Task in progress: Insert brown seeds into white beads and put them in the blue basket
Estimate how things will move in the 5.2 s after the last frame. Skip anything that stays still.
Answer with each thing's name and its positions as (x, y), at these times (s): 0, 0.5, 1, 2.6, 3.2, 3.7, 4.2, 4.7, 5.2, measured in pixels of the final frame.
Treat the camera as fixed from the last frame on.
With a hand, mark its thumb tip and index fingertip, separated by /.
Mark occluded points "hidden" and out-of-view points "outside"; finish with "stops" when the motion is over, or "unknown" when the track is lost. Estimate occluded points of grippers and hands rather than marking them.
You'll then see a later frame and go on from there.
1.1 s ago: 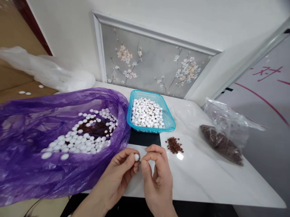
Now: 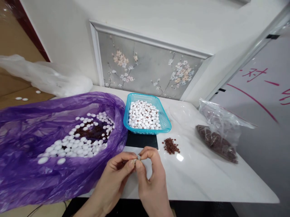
white bead: (136, 160) (135, 161) (140, 148) hidden (135, 155) (131, 158) (132, 161) stops
thin brown pick tool: hidden hidden hidden (191, 158) (180, 155) hidden hidden hidden hidden
left hand: (137, 161)/(135, 160) (134, 160)/(137, 157) (144, 147)/(143, 141) unknown
right hand: (141, 161)/(141, 162) (156, 155)/(153, 152) (153, 163)/(149, 163) (185, 154)/(182, 151) (180, 155)/(179, 155) (140, 163)/(141, 167) (137, 163)/(136, 167) (137, 164)/(135, 171) (136, 163)/(135, 168)

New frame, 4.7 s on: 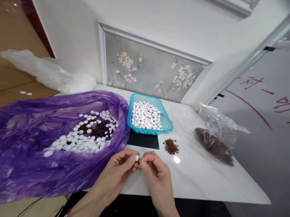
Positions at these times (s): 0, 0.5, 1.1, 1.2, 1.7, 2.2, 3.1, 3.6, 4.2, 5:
white bead: hidden hidden hidden hidden hidden hidden hidden hidden (103, 125) (138, 166)
thin brown pick tool: hidden hidden (144, 156) (141, 157) (141, 158) (140, 158) hidden hidden hidden (146, 175)
left hand: (138, 156)/(139, 157) (140, 158)/(138, 157) (137, 157)/(137, 151) (138, 158)/(136, 151) (138, 161)/(135, 155) (136, 160)/(134, 153) (146, 142)/(152, 134) (80, 133)/(91, 129) (103, 129)/(105, 124) (138, 166)/(142, 162)
right hand: (141, 160)/(140, 167) (141, 159)/(139, 164) (147, 155)/(144, 156) (145, 156)/(141, 158) (144, 155)/(141, 156) (142, 157)/(139, 159) (176, 142)/(174, 143) (177, 146)/(176, 144) (147, 164)/(146, 167) (151, 174)/(146, 179)

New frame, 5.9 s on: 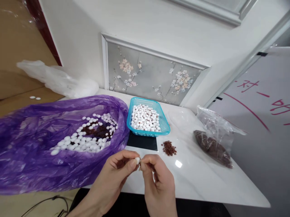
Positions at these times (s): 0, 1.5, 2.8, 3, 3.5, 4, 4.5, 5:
thin brown pick tool: hidden (181, 155) (179, 157) (178, 157) (166, 161) (146, 168) (144, 163) (141, 163)
left hand: (140, 160)/(138, 159) (139, 157)/(137, 155) (124, 136)/(130, 126) (67, 147)/(73, 140) (59, 143)/(67, 138) (138, 162)/(138, 157) (139, 158)/(139, 154) (137, 159)/(137, 158)
right hand: (145, 162)/(140, 169) (179, 153)/(175, 153) unknown

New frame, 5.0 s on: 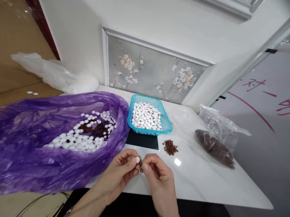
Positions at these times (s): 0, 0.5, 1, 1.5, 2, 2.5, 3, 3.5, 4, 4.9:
white bead: (137, 160) (139, 160) (139, 161) (139, 158) (136, 157) (137, 159) (146, 157) (160, 165) (165, 168) (160, 158)
thin brown pick tool: (142, 163) (143, 161) (143, 161) (144, 161) (144, 161) (184, 147) hidden hidden hidden hidden
left hand: (138, 158)/(138, 158) (138, 159)/(139, 156) (140, 160)/(139, 158) (140, 157)/(140, 156) (138, 156)/(140, 155) (140, 156)/(142, 161) (148, 156)/(150, 154) (160, 165)/(164, 162) (169, 169)/(168, 166) (161, 163)/(160, 154)
right hand: (143, 162)/(142, 169) (145, 162)/(143, 168) (144, 162)/(143, 167) (146, 160)/(147, 154) (146, 163)/(143, 163) (183, 147)/(178, 142) (183, 148)/(177, 148) stops

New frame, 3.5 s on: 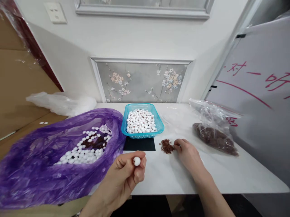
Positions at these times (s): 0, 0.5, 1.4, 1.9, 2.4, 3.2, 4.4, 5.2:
white bead: (137, 161) (144, 163) (144, 156) hidden hidden hidden hidden hidden
white bead: hidden hidden hidden hidden hidden (125, 164) (133, 163) (133, 164)
thin brown pick tool: hidden hidden hidden (182, 145) (186, 145) (136, 168) hidden hidden
left hand: (134, 160)/(142, 158) (146, 163)/(147, 162) (144, 161)/(145, 153) (141, 128)/(140, 117) (76, 149)/(82, 147) (126, 162)/(128, 161) (133, 162)/(134, 162) (133, 163)/(134, 162)
right hand: (178, 145)/(174, 147) (178, 145)/(174, 147) (178, 145)/(174, 147) (181, 144)/(177, 141) (180, 142)/(179, 141) (137, 167)/(136, 169) (139, 164)/(136, 169) (139, 161)/(142, 157)

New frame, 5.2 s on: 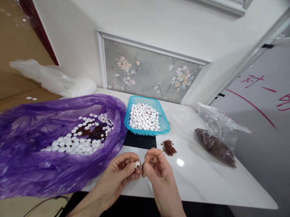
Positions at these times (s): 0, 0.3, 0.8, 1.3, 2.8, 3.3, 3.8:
white bead: (137, 164) (134, 162) (137, 143) hidden hidden hidden hidden
thin brown pick tool: hidden (151, 158) (159, 157) (180, 155) (132, 164) (132, 164) hidden
left hand: (138, 163)/(138, 161) (136, 167)/(136, 159) (140, 145)/(138, 139) (138, 121)/(135, 109) (125, 156)/(125, 153) (127, 158)/(128, 156) (127, 156)/(129, 160)
right hand: (145, 162)/(147, 157) (152, 160)/(150, 158) (160, 159)/(157, 155) (178, 153)/(175, 154) (135, 163)/(135, 172) (134, 163)/(134, 171) (135, 176)/(126, 184)

